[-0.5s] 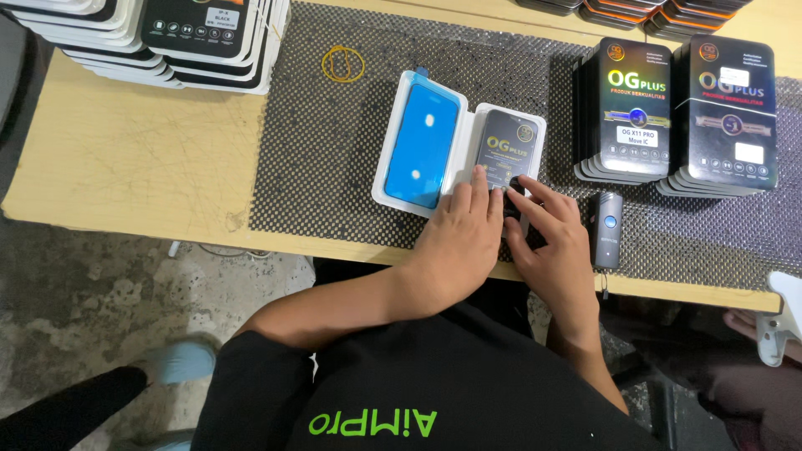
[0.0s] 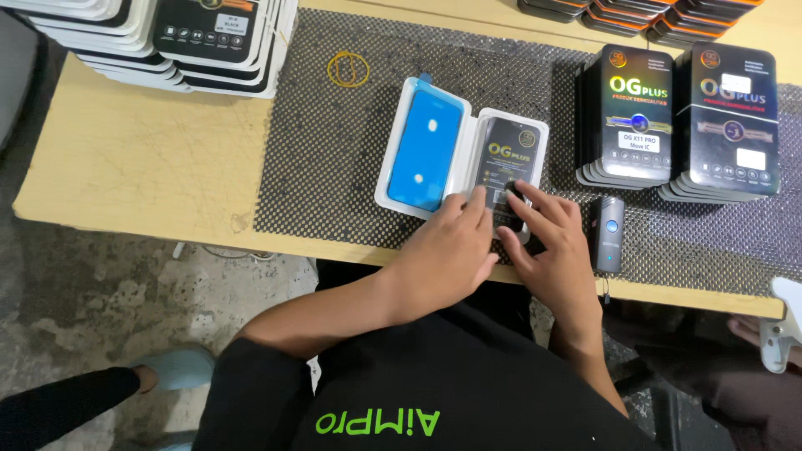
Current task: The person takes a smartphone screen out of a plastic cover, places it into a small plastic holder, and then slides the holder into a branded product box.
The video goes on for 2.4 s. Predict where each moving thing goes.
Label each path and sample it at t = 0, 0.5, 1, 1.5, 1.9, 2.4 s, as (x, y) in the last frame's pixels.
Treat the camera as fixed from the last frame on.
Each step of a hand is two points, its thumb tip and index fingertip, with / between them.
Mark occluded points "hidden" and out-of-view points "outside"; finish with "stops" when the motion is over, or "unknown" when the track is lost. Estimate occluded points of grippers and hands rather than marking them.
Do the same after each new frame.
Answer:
left hand: (495, 258)/(489, 214) (485, 273)/(490, 228) (405, 198)/(390, 154) (424, 213)/(393, 153) (482, 238)/(495, 196) (479, 245)/(490, 200)
right hand: (499, 230)/(505, 197) (493, 237)/(492, 211) (471, 202)/(497, 161) (440, 209)/(452, 163) (506, 222)/(498, 173) (505, 231)/(491, 190)

